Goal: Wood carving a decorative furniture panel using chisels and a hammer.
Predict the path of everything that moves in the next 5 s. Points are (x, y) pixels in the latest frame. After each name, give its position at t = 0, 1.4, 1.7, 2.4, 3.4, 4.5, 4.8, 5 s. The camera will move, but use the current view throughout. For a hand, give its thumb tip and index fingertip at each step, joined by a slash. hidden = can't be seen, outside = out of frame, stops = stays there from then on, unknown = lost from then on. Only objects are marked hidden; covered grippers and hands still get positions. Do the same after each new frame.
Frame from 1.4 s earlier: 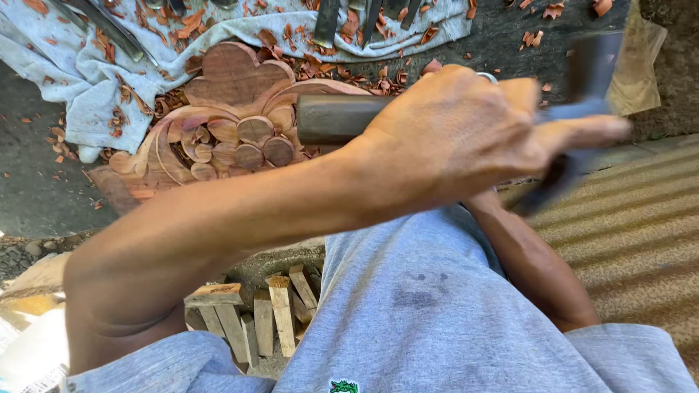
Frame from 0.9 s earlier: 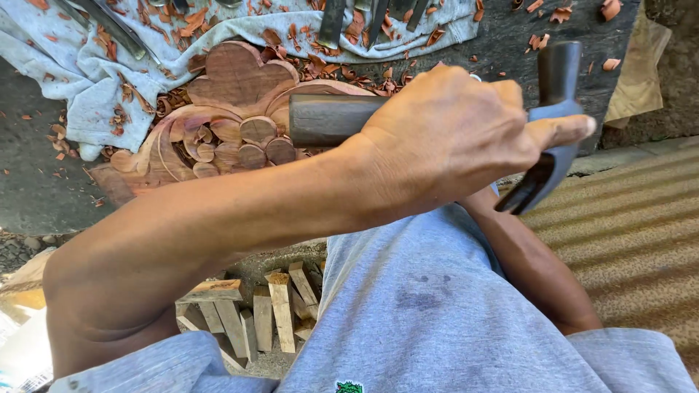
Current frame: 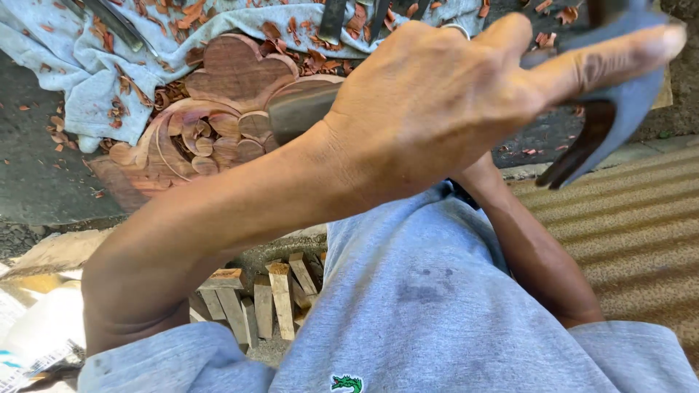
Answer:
black claw hammer: (535, 79) (316, 194) (335, 228) (330, 245) (320, 299) (352, 237) (352, 239) (318, 294)
wooden-handled flat chisel: hidden (419, 88) (414, 111) (402, 165) (410, 141) (406, 161) (403, 150) (405, 149)
left hand: (500, 97)/(621, 40) (325, 213)/(294, 160) (344, 240)/(310, 198) (361, 227)/(281, 212) (364, 264)/(345, 274) (357, 221)/(315, 205) (362, 227)/(323, 216) (320, 265)/(324, 276)
right hand: (410, 126)/(428, 92) (412, 141)/(427, 66) unknown

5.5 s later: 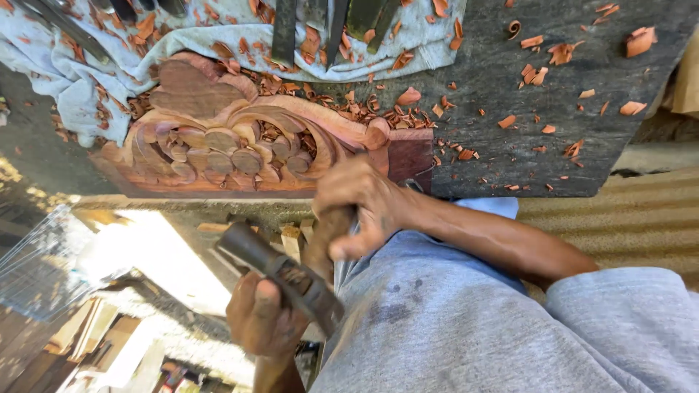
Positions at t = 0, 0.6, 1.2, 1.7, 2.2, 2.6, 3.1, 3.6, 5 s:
black claw hammer: (286, 284) (171, 325) outside (274, 297) (306, 270) (284, 246) (170, 245) (241, 219) (219, 216)
wooden-handled flat chisel: (333, 224) (431, 188) (408, 153) hidden hidden hidden (482, 195) (422, 192) (462, 207)
left hand: (296, 279)/(252, 294) (192, 312)/(92, 344) (187, 367)/outside (305, 315)/(356, 385) (315, 284)/(370, 286) (328, 289)/(385, 288) (202, 249)/(126, 238) (252, 221)/(226, 200) (236, 216)/(206, 201)
right hand: (335, 257)/(325, 215) (368, 194)/(383, 175) (375, 181)/(388, 157) (387, 174)/(399, 152) (386, 179)/(397, 158) (381, 190)/(397, 160) (416, 199)/(436, 182) (395, 194)/(403, 186) (417, 210)/(428, 191)

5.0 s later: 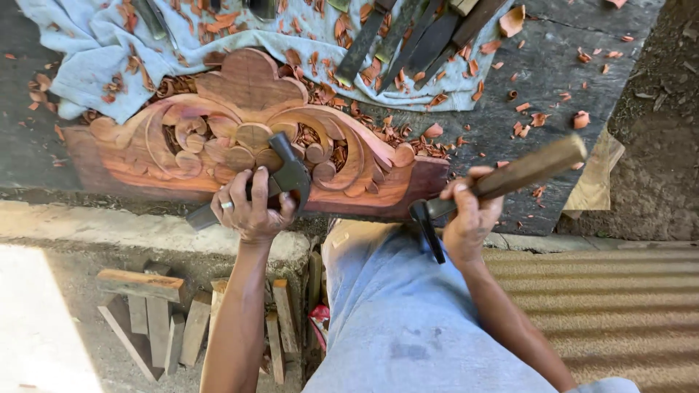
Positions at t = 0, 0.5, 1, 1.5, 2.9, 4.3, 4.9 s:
black claw hammer: (268, 186) (263, 188) (266, 189) (272, 201) (466, 206) (422, 198) (394, 193)
wooden-handled flat chisel: (502, 180) (558, 132) (491, 159) (430, 137) hidden (453, 143) (439, 130)
left hand: (285, 189)/(261, 168) (279, 190)/(259, 169) (278, 193)/(261, 169) (284, 228)/(266, 189) (418, 205)/(475, 181) (411, 197)/(473, 179) (400, 190)/(453, 170)
right hand: (463, 188)/(475, 171) (488, 169)/(515, 143) (434, 171)/(449, 162) (388, 171)/(398, 158) (456, 139)/(467, 122) (376, 159)/(375, 134) (392, 172)/(388, 143)

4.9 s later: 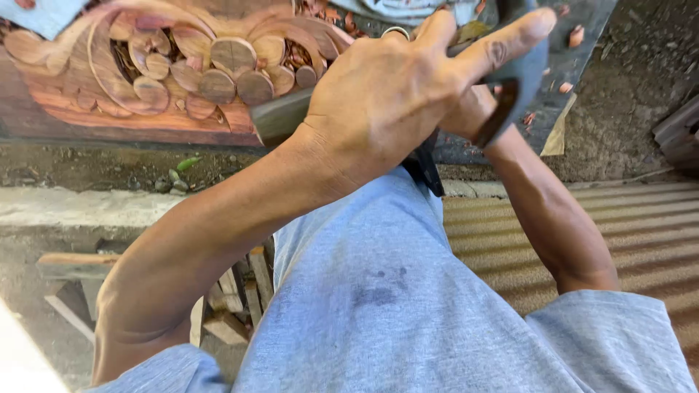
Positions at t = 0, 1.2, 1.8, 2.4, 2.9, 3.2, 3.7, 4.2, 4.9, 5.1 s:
black claw hammer: (459, 68) (397, 79) (380, 108) (389, 134) (399, 123) (404, 117) (399, 121) (388, 122) (418, 116) (423, 118)
wooden-handled flat chisel: (470, 35) hidden (480, 55) hidden hidden hidden hidden (486, 58) hidden hidden
left hand: (461, 69)/(560, 9) (401, 93)/(450, 21) (351, 131)/(388, 52) (354, 157)/(392, 101) (400, 133)/(434, 90) (399, 124)/(450, 74) (401, 128)/(451, 84) (375, 135)/(412, 76) (373, 141)/(422, 86) (382, 140)/(427, 87)
right hand: (410, 92)/(408, 54) (406, 98)/(413, 88) (442, 90)/(444, 70) (415, 92)/(416, 90) (421, 93)/(431, 94) (419, 94)/(430, 96) (422, 95)/(422, 92) (450, 88)/(449, 67) (417, 76)/(424, 77) (422, 71)/(433, 78)

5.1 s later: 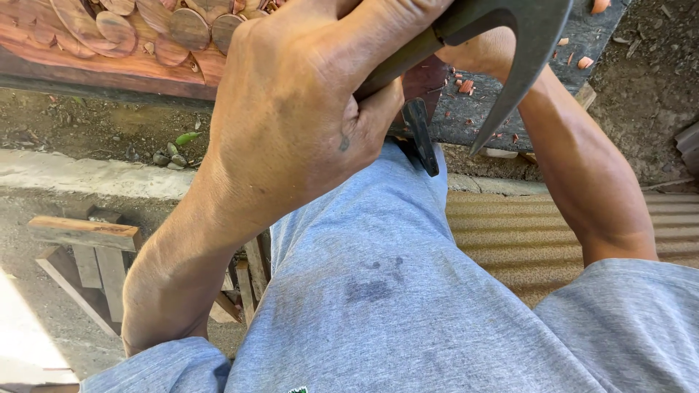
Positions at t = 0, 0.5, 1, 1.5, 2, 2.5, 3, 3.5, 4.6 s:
black claw hammer: (426, 42) (428, 35) (430, 30) (432, 24) (419, 42) (406, 50) (250, 45) (221, 70) (221, 70)
wooden-handled flat chisel: hidden hidden hidden hidden hidden hidden (587, 43) (611, 85) (654, 62)
right hand: (432, 37)/(444, 45) (403, 44)/(404, 30) (411, 51)/(407, 35) (421, 46)/(431, 41) (417, 54)/(411, 39) (421, 56)/(415, 45) (500, 86)/(510, 76) (569, 60)/(583, 67) (570, 53)/(579, 57)

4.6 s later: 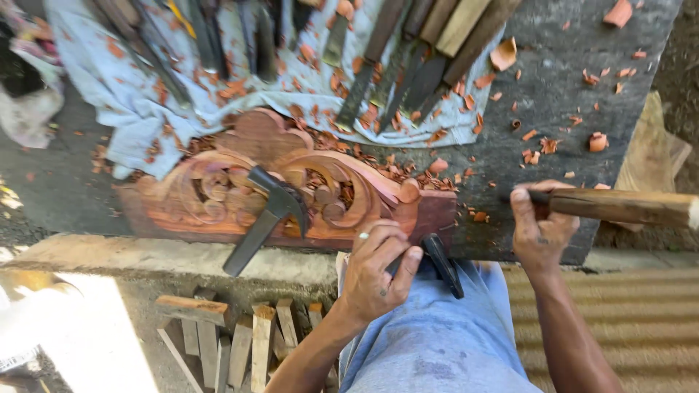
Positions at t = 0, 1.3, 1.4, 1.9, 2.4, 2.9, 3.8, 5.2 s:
black claw hammer: (265, 221) (265, 221) (265, 221) (265, 221) (265, 221) (265, 221) (246, 189) (96, 307)
wooden-handled flat chisel: (601, 204) hidden hidden (329, 358) hidden hidden (296, 258) (329, 233)
left hand: (418, 253)/(410, 242) (95, 93)/(101, 94) (109, 86)/(108, 91) (124, 86)/(126, 95) (112, 52)/(110, 62) (98, 63)/(102, 61) (275, 231)/(262, 211) (229, 279)/(214, 275)
right hand: (514, 194)/(529, 193) (316, 384)/(331, 390) (309, 367)/(323, 376) (311, 329)/(327, 335) (314, 317)/(329, 320) (317, 293)/(331, 295) (276, 297)/(292, 261) (326, 250)/(322, 236)

